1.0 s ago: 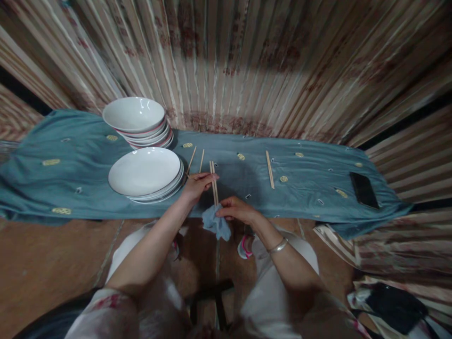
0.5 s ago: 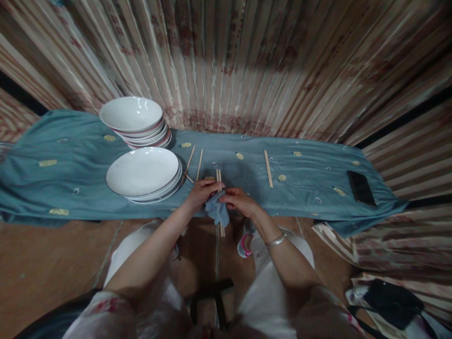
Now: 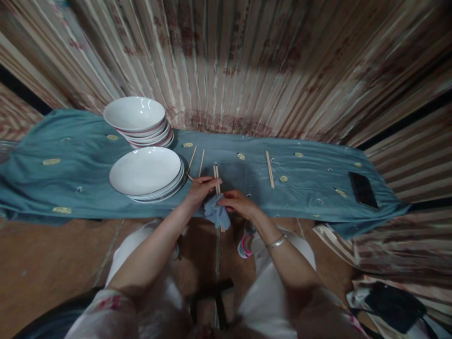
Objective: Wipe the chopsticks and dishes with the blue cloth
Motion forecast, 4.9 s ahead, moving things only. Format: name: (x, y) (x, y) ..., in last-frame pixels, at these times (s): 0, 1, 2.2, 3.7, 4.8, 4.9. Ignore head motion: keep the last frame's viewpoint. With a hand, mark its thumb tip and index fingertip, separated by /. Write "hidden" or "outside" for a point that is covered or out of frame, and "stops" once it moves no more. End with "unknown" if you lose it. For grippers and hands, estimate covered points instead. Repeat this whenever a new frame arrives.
blue cloth: (217, 213) (217, 216) (218, 222) (249, 206) (282, 194) (283, 195)
pair of wooden chopsticks: (218, 196) (217, 190) (215, 184) (241, 177) (288, 165) (289, 167)
left hand: (224, 181)/(221, 186) (224, 178)/(218, 184) (221, 172)/(216, 179) (243, 169)/(237, 173) (267, 173)/(267, 167) (268, 181)/(271, 171)
right hand: (216, 203)/(220, 205) (216, 209)/(219, 211) (215, 216)/(218, 217) (241, 195)/(243, 197) (280, 179)/(280, 182) (282, 180)/(283, 181)

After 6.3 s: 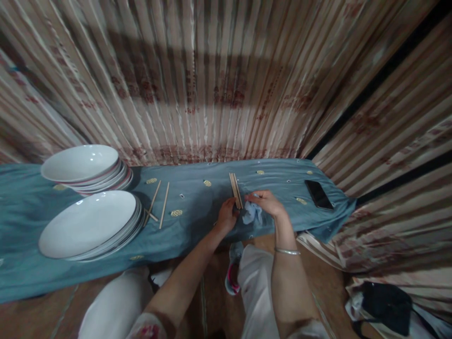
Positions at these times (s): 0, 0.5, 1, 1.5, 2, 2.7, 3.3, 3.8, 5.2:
blue cloth: (252, 214) (223, 226) (211, 227) (211, 224) (210, 216) (211, 206) (214, 195) (203, 201) (196, 199)
pair of wooden chopsticks: (158, 204) (158, 204) (160, 195) (179, 199) (198, 202) (194, 202) (194, 196) (200, 194) (199, 187)
left hand: (236, 212)/(239, 199) (185, 212)/(185, 198) (170, 199)/(167, 188) (175, 205)/(183, 191) (192, 201)/(193, 192) (192, 215)/(192, 208) (189, 211)/(191, 212) (199, 207)/(199, 208) (194, 204)/(196, 207)
right hand: (244, 196)/(249, 205) (213, 210)/(215, 214) (200, 211)/(205, 217) (204, 206)/(207, 214) (207, 198)/(206, 203) (213, 197)/(211, 196) (219, 193)/(218, 198) (205, 195)/(206, 203) (194, 195)/(198, 202)

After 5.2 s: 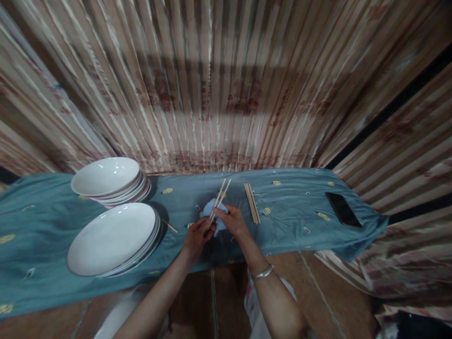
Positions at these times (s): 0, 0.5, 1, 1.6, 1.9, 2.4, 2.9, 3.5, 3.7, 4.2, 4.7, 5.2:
blue cloth: (215, 214) (207, 213) (221, 205) (209, 215) (223, 205) (215, 208) (205, 219) (217, 210) (222, 205) (211, 210) (196, 227) (212, 210)
pair of wooden chopsticks: (218, 202) (212, 199) (222, 208) (216, 207) (223, 212) (220, 210) (213, 207) (217, 218) (216, 223) (212, 218) (204, 215) (210, 220)
left hand: (213, 220)/(215, 222) (208, 216)/(208, 221) (214, 224)/(215, 229) (212, 223)/(208, 235) (217, 229)/(218, 234) (214, 227)/(215, 230) (209, 224)/(207, 233) (212, 233)/(214, 240) (211, 237)/(212, 244) (206, 235)/(207, 239) (200, 232)/(199, 237) (204, 238)/(206, 241)
right hand: (213, 210)/(215, 216) (213, 215)/(211, 211) (227, 202)/(228, 203) (215, 213)/(216, 213) (230, 203)/(232, 204) (223, 206)/(225, 208) (210, 218)/(211, 220) (224, 206)/(226, 208) (228, 203)/(231, 205) (218, 209)/(221, 211) (199, 224)/(200, 223) (217, 208)/(220, 209)

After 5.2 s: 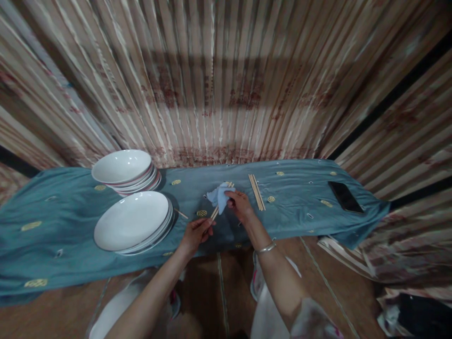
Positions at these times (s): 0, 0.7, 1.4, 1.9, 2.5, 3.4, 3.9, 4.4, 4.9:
blue cloth: (220, 196) (211, 201) (208, 208) (225, 194) (222, 195) (208, 207) (222, 195) (223, 195) (214, 203)
right hand: (225, 193)/(228, 195) (217, 198)/(219, 201) (212, 203)/(212, 205) (230, 191)/(232, 192) (228, 191)/(230, 194) (212, 203)/(212, 204) (228, 192)/(229, 194) (229, 191)/(231, 194) (219, 197)/(221, 200)

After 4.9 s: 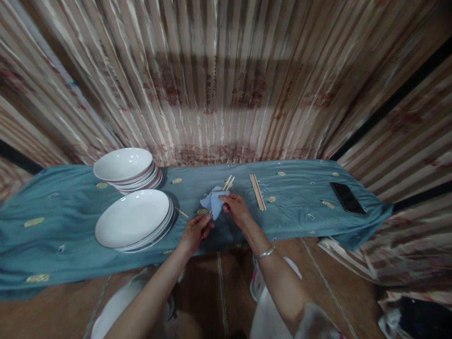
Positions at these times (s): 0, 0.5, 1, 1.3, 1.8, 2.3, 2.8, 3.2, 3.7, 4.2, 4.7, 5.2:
blue cloth: (214, 202) (221, 197) (207, 207) (207, 207) (225, 194) (231, 191) (238, 188) (225, 196) (209, 210) (214, 206) (232, 191) (232, 191)
pair of wooden chopsticks: (220, 198) (225, 196) (218, 191) (219, 190) (225, 198) (229, 203) (228, 203) (227, 198) (220, 192) (222, 194) (228, 200) (228, 201)
right hand: (219, 196)/(221, 199) (225, 194)/(227, 197) (209, 207)/(208, 207) (211, 207)/(210, 207) (229, 193)/(231, 194) unknown

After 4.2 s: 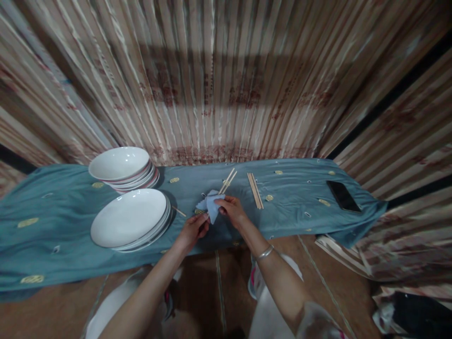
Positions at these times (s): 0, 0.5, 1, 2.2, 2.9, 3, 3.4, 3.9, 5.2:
blue cloth: (211, 204) (229, 190) (230, 189) (206, 209) (223, 193) (228, 192) (235, 187) (211, 204) (212, 241)
pair of wooden chopsticks: (220, 193) (225, 199) (225, 200) (216, 190) (223, 200) (225, 200) (226, 203) (220, 190) (209, 210)
left hand: (210, 214)/(208, 223) (213, 218)/(211, 227) (214, 220)/(213, 227) (209, 215)/(207, 219) (213, 220)/(212, 227) (214, 221)/(212, 228) (214, 223)/(213, 229) (213, 215)/(212, 222) (213, 210)/(217, 210)
right hand: (215, 201)/(214, 202) (235, 188)/(237, 189) (235, 187)/(237, 189) (209, 207)/(208, 207) (229, 191)/(229, 192) (233, 189)/(234, 190) (241, 185)/(244, 188) (216, 201)/(216, 203) (213, 234)/(214, 233)

